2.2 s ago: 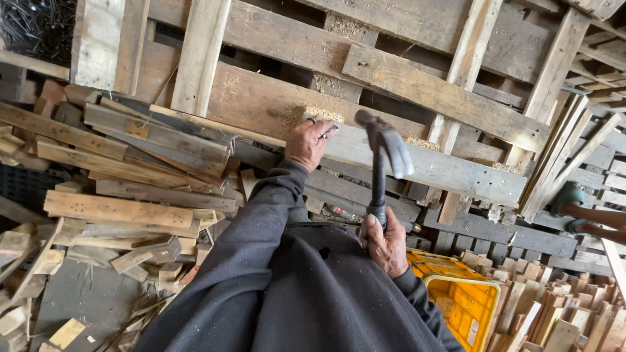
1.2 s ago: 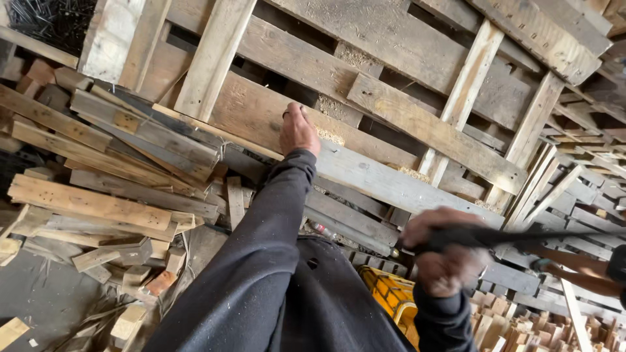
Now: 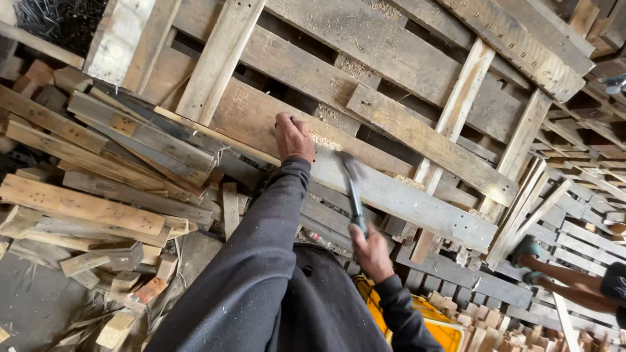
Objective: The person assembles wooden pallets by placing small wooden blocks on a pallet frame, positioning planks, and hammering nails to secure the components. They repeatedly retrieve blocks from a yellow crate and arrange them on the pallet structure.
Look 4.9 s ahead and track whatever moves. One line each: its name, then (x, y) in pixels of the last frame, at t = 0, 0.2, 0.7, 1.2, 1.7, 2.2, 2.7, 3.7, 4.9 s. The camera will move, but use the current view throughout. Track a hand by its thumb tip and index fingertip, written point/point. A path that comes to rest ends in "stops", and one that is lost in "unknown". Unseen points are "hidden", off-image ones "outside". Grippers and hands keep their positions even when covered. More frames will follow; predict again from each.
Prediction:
claw hammer: (353, 194) (366, 193) (352, 199) (343, 202) (353, 210) (360, 211) (464, 249) (548, 266) (314, 98)
handful of nails: (290, 119) (296, 119) (287, 173) (288, 183) (301, 159) (303, 167) (275, 138) hidden hidden
left hand: (298, 114)/(292, 113) (300, 112)/(298, 114) (279, 153)/(287, 151) (290, 155)/(287, 165) (306, 158)/(305, 159) (317, 167)/(319, 159) (287, 128)/(289, 134) (281, 119)/(282, 125) (287, 133)/(285, 142)
right hand: (358, 226)/(357, 231) (356, 227)/(354, 236) (350, 238)/(349, 244) (343, 239)/(344, 242) (346, 250)/(345, 256) (350, 252)/(346, 257) (396, 283)/(384, 258) (482, 290)/(440, 244) (338, 128)/(352, 109)

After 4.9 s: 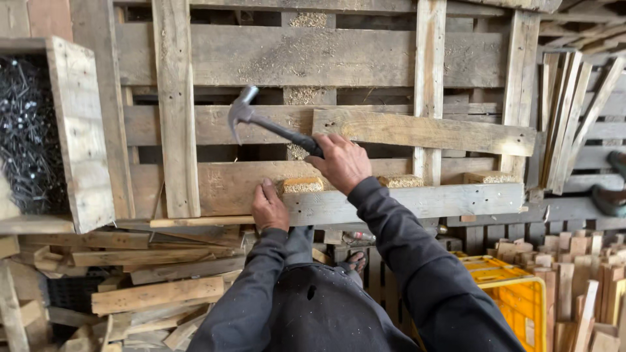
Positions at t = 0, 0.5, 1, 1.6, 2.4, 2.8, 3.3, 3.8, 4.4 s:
claw hammer: (279, 129) (286, 147) stops
grey plank with attached blocks: (406, 202) (413, 216) (413, 254) outside outside hidden hidden hidden hidden
brown wooden plank: (425, 132) (425, 132) (425, 132) (425, 132) (425, 132) (425, 132) (425, 132) (425, 137) (439, 103)
left hand: (267, 177)/(272, 183) (340, 184)/(329, 188) (335, 236)/(321, 222) (399, 320)/(374, 306) outside (474, 327)/(476, 342) (402, 219)/(409, 231) (333, 131)/(319, 134) (265, 35)/(252, 25)
right hand: (308, 158)/(312, 133) (402, 239)/(395, 242) (330, 260)/(314, 254) (397, 341)/(396, 325) outside (481, 343)/(467, 323) (430, 203)/(419, 193) (468, 142)/(456, 146) (454, 69)/(473, 60)

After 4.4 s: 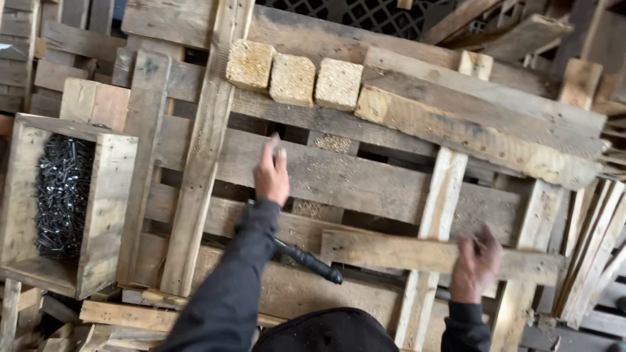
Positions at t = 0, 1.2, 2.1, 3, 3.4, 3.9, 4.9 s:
brown wooden plank: (440, 256) (428, 260) stops
pressed-wood block: (249, 65) (260, 137) (356, 315) (330, 291) (338, 298) (332, 300) (311, 298)
pressed-wood block: (292, 79) (301, 128) (391, 341) (374, 323) (383, 332) (375, 341) (376, 343)
pressed-wood block: (338, 84) (340, 127) (434, 343) (459, 349) outside stops
left hand: (284, 150)/(276, 135) (259, 162)/(241, 108) (339, 340)/(346, 283) (355, 337)/(367, 309) (356, 351)/(360, 313) (318, 326)/(332, 280) (316, 311)/(304, 303)
right hand: (461, 231)/(485, 223) (338, 149)/(337, 87) outside/(457, 326) outside/(486, 332) outside/(484, 351) (381, 349)/(401, 330) (380, 342)/(390, 335)

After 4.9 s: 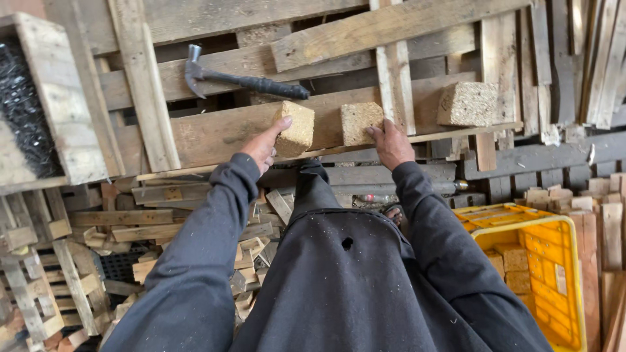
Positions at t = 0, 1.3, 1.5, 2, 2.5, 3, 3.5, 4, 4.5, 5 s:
pressed-wood block: (294, 128) (281, 136) (276, 141) stops
pressed-wood block: (468, 104) (468, 104) (468, 104) (478, 118) (473, 121) (462, 126) (468, 127) (484, 122) (490, 120) (469, 124)
left hand: (291, 115)/(289, 134) (287, 144)/(288, 139) (349, 89)/(331, 61) (445, 153)/(453, 85) (451, 154)/(454, 99) (447, 155)/(431, 112) (457, 110)/(430, 88) (481, 96)/(470, 99) (487, 92)/(485, 94) (464, 112)/(435, 112)
right hand: (363, 116)/(376, 116) (366, 122)/(375, 120) (372, 127)/(377, 123) (459, 147)/(494, 139) (454, 166)/(492, 136) (454, 166)/(486, 139) (472, 165)/(503, 143) (495, 129)/(491, 126) (504, 128)/(505, 125) (465, 134)/(490, 126)

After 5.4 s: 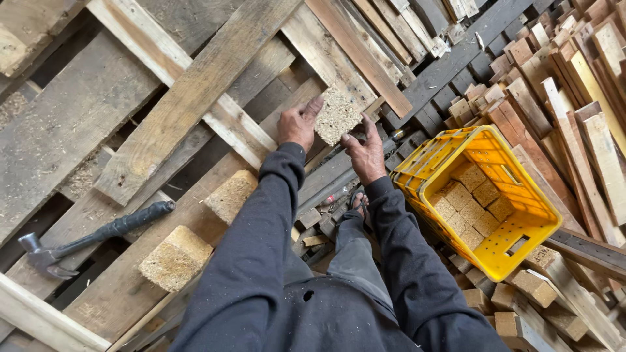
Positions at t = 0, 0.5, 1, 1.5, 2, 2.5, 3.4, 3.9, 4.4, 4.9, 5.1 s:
claw hammer: (94, 237) (94, 237) (94, 237) (94, 237) (94, 237) (94, 237) (94, 237) (94, 237) (94, 237) (94, 237) (84, 222)
brown wooden plank: (198, 90) (198, 90) (221, 61) (258, 195) (243, 209) (258, 196) (249, 201) (253, 190) (246, 191) (233, 199) (233, 199)
pressed-wood block: (335, 115) (319, 95) stops
handful of nails: hidden hidden hidden hidden hidden hidden hidden hidden hidden (191, 231) (144, 246)
left hand: (324, 90)/(313, 106) (202, 140)/(175, 132) (157, 167)/(106, 143) (197, 297)/(138, 271) (337, 153)/(294, 108) (331, 143)/(303, 116) (337, 141)/(305, 105) (262, 208)/(205, 182) (236, 230)/(189, 204) (169, 223)/(178, 215) (123, 243)/(120, 227)
right hand: (338, 125)/(359, 96) (262, 133)/(260, 121) (250, 35)/(251, 41) (290, 187)/(300, 181) (313, 151)/(362, 98) (325, 137)/(352, 101) (320, 137)/(355, 96) (363, 104)/(363, 89) (350, 99)/(348, 96) (194, 178)/(186, 170) (116, 202)/(109, 193)

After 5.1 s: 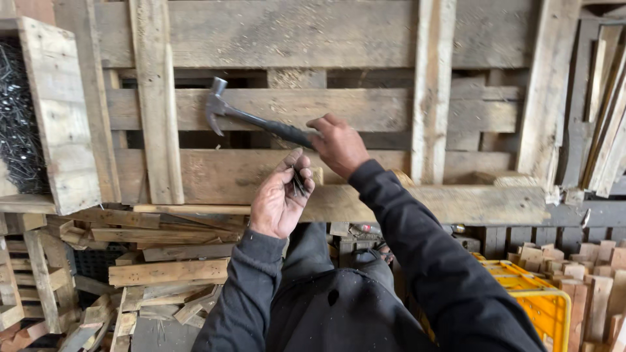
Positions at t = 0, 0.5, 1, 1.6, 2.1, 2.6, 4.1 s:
claw hammer: (266, 125) (299, 98) (508, 302) (480, 273) (511, 283) (530, 286) (490, 261)
handful of nails: (298, 183) (299, 175) (463, 248) (493, 212) (494, 215) (503, 188) (488, 186)
left hand: (287, 167)/(298, 156) (286, 153)/(297, 149) (474, 228)/(465, 238) (504, 221)/(510, 215) (504, 220)/(512, 216) (506, 191)/(509, 188) (504, 194)/(505, 184)
right hand: (309, 136)/(308, 125) (329, 137)/(341, 130) (468, 325)/(467, 329) (465, 299)/(456, 298) (501, 314)/(481, 313) (509, 312)/(491, 318) (479, 294)/(462, 298)

